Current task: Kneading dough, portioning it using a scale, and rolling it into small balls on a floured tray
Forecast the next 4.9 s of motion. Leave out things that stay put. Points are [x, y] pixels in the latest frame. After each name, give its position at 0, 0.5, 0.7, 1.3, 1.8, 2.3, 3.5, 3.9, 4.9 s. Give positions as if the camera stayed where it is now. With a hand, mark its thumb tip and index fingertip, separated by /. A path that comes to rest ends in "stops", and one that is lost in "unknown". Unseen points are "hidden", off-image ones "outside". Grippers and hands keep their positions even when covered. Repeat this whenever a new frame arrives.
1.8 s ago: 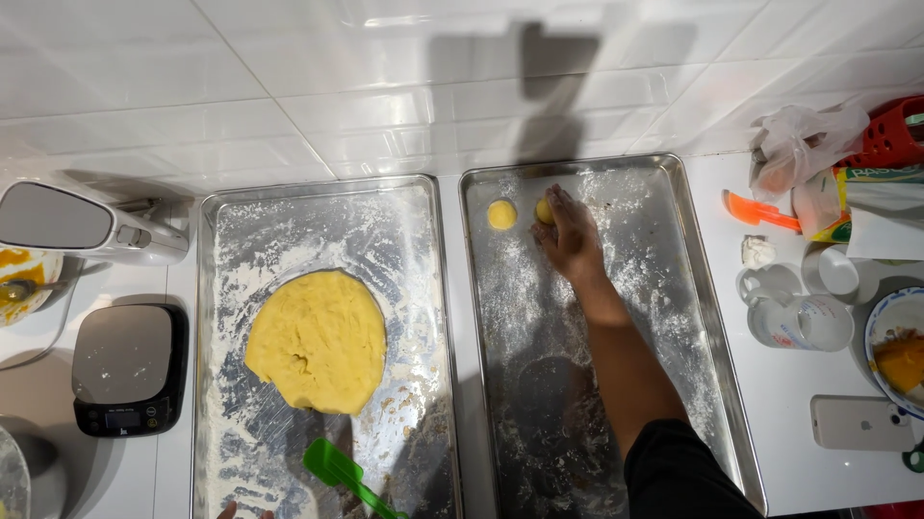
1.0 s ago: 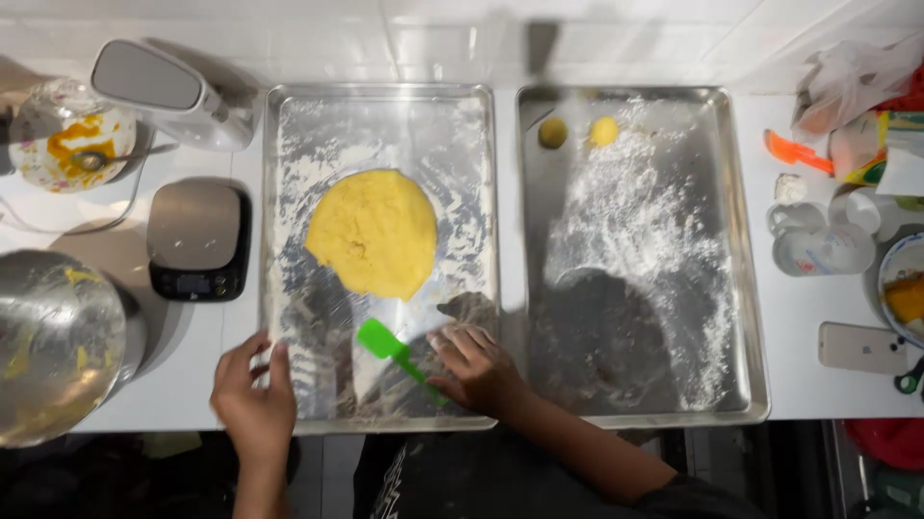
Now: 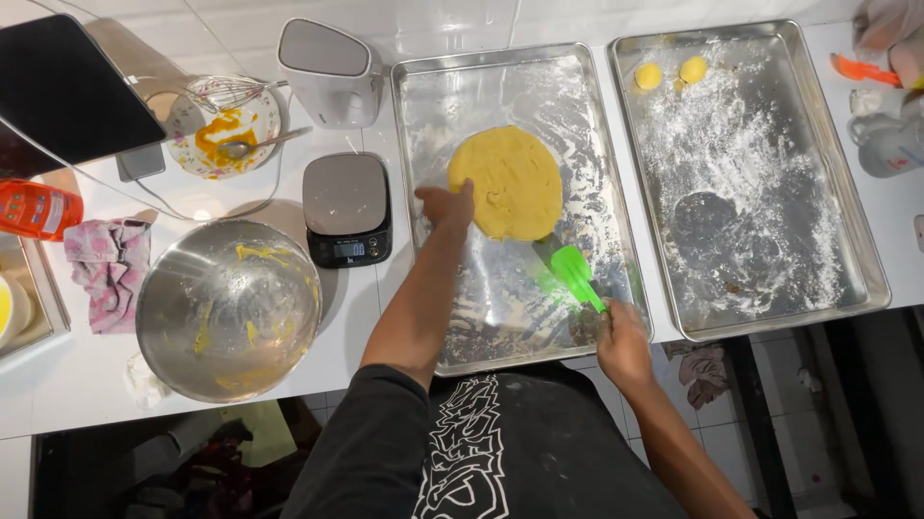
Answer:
green spatula: [580, 284] [586, 245] [585, 242] [497, 205] [460, 210] [447, 197] [545, 294] [553, 279] [535, 276]
small yellow dough portion: hidden hidden hidden [438, 203] [436, 207] [432, 215] [360, 197] [343, 196] [343, 196]
left hand: [475, 185]/[444, 192] [488, 183]/[466, 193] [457, 193]/[445, 194] [449, 202]/[433, 208] [444, 211]/[431, 217] [443, 223]/[429, 226] [357, 192]/[348, 158] [313, 144]/[297, 127] [404, 187]/[403, 179]
right hand: [607, 322]/[601, 307] [607, 273]/[602, 268] [602, 271]/[598, 272] [501, 233]/[506, 240] [472, 243]/[477, 246] [463, 231]/[472, 236] [549, 328]/[556, 345] [557, 316]/[568, 333] [538, 311]/[541, 315]

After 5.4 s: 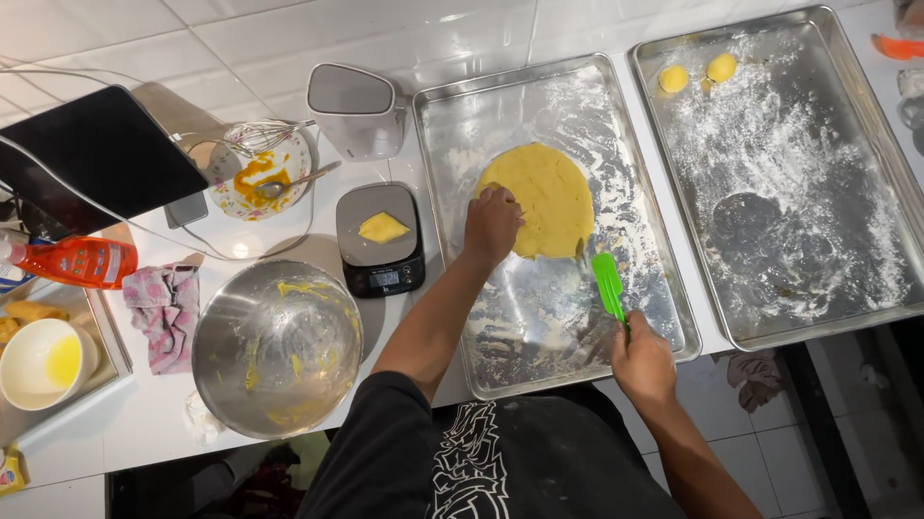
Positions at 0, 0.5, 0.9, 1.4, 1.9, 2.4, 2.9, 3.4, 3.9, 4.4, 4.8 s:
green spatula: [612, 294] [576, 271] [531, 262] [512, 263] [531, 277] [566, 302] [577, 311] [623, 291] [661, 281] [648, 281] [635, 285]
left hand: [519, 222]/[517, 216] [515, 243]/[513, 234] [500, 262]/[501, 259] [496, 265]/[497, 265] [477, 259]/[478, 255] [372, 239]/[377, 215] [342, 210]/[353, 179] [505, 267]/[488, 253] [515, 263]/[510, 256] [417, 216]/[414, 202] [365, 234]/[378, 210]
right hand: [620, 331]/[623, 327] [572, 304]/[573, 303] [539, 291]/[539, 274] [528, 304]/[524, 271] [549, 310]/[542, 277] [574, 321]/[572, 297] [591, 326]/[590, 302] [630, 311]/[632, 304] [652, 309]/[656, 299] [639, 312]/[639, 304] [632, 313]/[631, 305]

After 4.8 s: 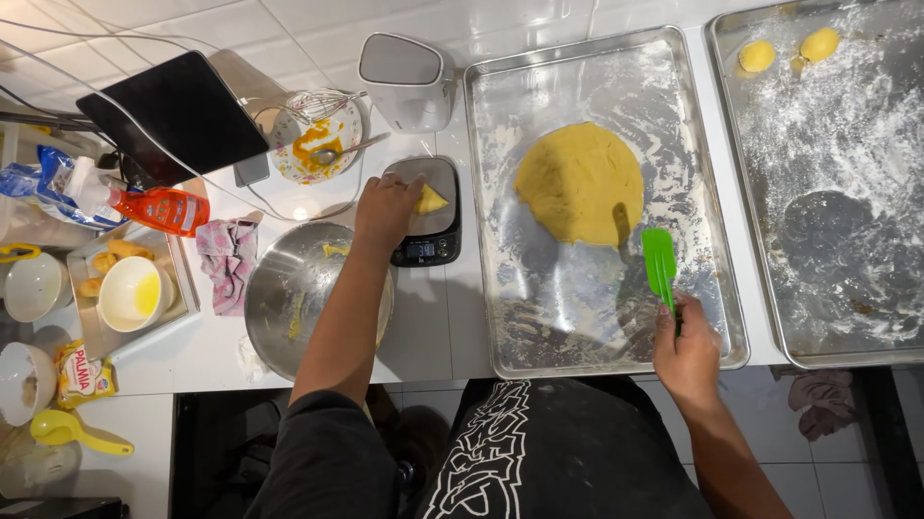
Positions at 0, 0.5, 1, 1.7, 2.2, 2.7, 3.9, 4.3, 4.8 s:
green spatula: [663, 274] [615, 290] [534, 265] [524, 257] stops
small yellow dough portion: [430, 200] [430, 200] [427, 202] [426, 200] [530, 280] [555, 277] [551, 286] [540, 291] [562, 317]
left hand: [404, 205]/[419, 181] [377, 178]/[375, 152] [422, 190]/[407, 185] [436, 215]/[420, 177] [540, 311]/[519, 219] [552, 288]/[544, 276] [518, 266]/[496, 237] [542, 300]/[548, 278] [544, 371]/[531, 248]
right hand: [668, 309]/[670, 301] [641, 314]/[640, 309] [575, 286]/[581, 271] [564, 309]/[581, 279] [530, 282]/[533, 257] [560, 275]/[571, 260] [567, 285]/[585, 265] [568, 325]/[585, 277] [582, 322]/[587, 305]

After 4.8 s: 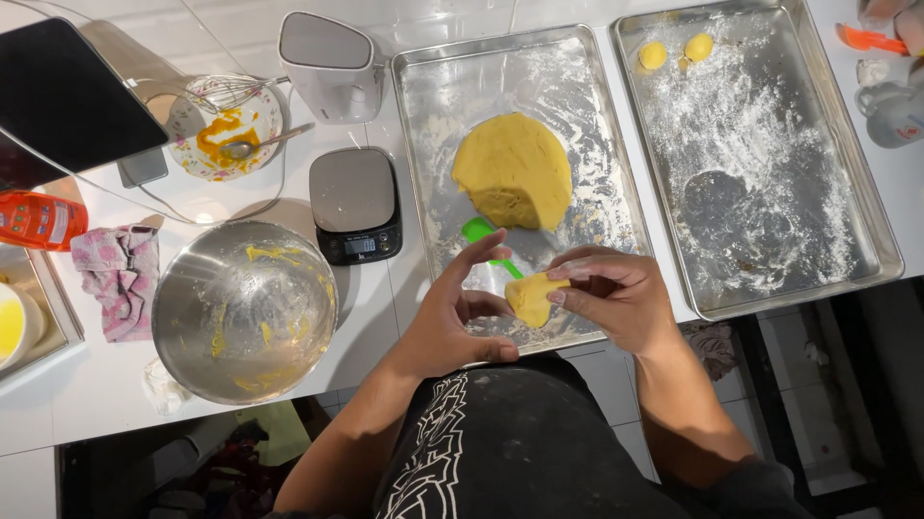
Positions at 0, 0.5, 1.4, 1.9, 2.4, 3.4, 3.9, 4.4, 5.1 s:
small yellow dough portion: [533, 297] [501, 258] [524, 270] [521, 269] [529, 276] stops
left hand: [522, 351]/[495, 234] [514, 259]/[502, 244] [513, 271]/[521, 247] [511, 272]/[517, 247] [519, 283]/[514, 253] [530, 300]/[528, 259] [524, 272]/[525, 243] [526, 279]/[525, 253] [533, 280]/[531, 248]
right hand: [551, 300]/[554, 283] [527, 283]/[531, 262] [543, 269]/[547, 259] [535, 270]/[540, 262] [539, 291]/[549, 268] [533, 298]/[539, 297] [530, 299]/[543, 273] [555, 297]/[549, 288] [546, 277]/[546, 274]

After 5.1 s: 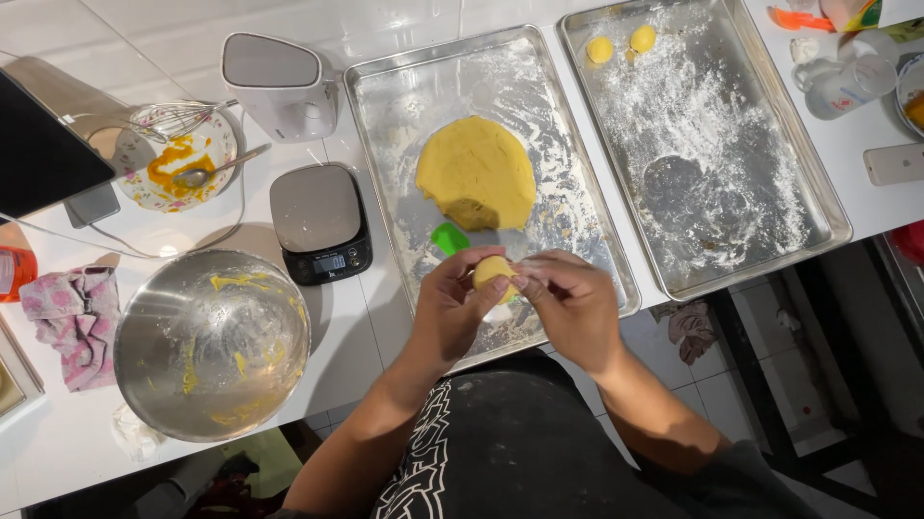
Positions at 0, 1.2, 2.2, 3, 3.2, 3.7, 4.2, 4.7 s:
small yellow dough portion: [494, 277] [502, 278] [594, 242] [609, 225] [553, 248] [561, 244] [558, 245] [557, 252]
left hand: [502, 280]/[498, 249] [506, 281]/[503, 227] [545, 261]/[546, 191] [541, 269]/[497, 216] [460, 286]/[422, 249] [410, 314]/[385, 284] [396, 326]/[374, 296] [401, 328]/[381, 296]
right hand: [513, 276]/[512, 274] [510, 288]/[506, 274] [616, 231]/[619, 219] [627, 223]/[609, 206] [569, 243]/[559, 233] [556, 248]/[559, 238] [550, 245]/[561, 221] [555, 258]/[552, 241]

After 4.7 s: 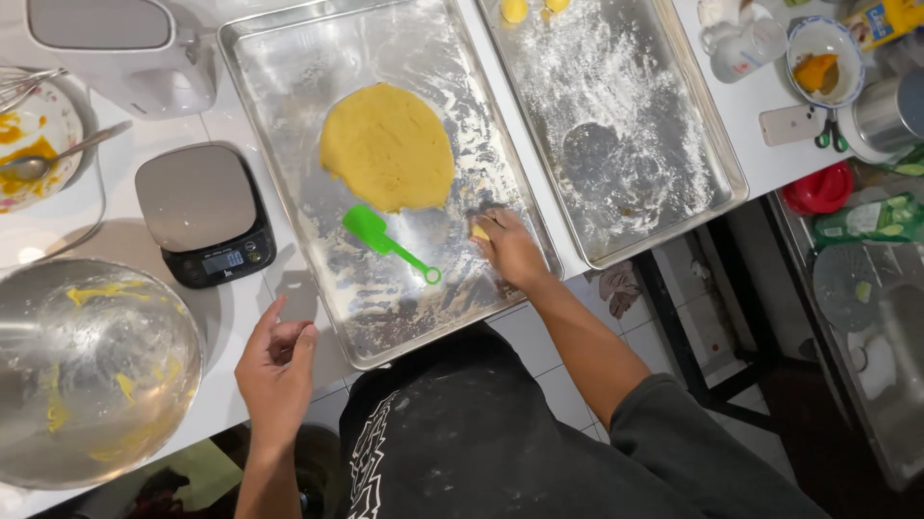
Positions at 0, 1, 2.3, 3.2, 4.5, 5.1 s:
small yellow dough portion: [479, 231] [585, 161] hidden [606, 164] hidden hidden
left hand: [306, 331]/[281, 298] [603, 234]/[593, 191] [595, 229]/[579, 193] [596, 226]/[580, 191] stops
right hand: [477, 237]/[474, 220] [569, 159]/[569, 135] [577, 172]/[569, 157] [591, 175]/[585, 161] [566, 167]/[561, 146] [552, 156]/[544, 138]

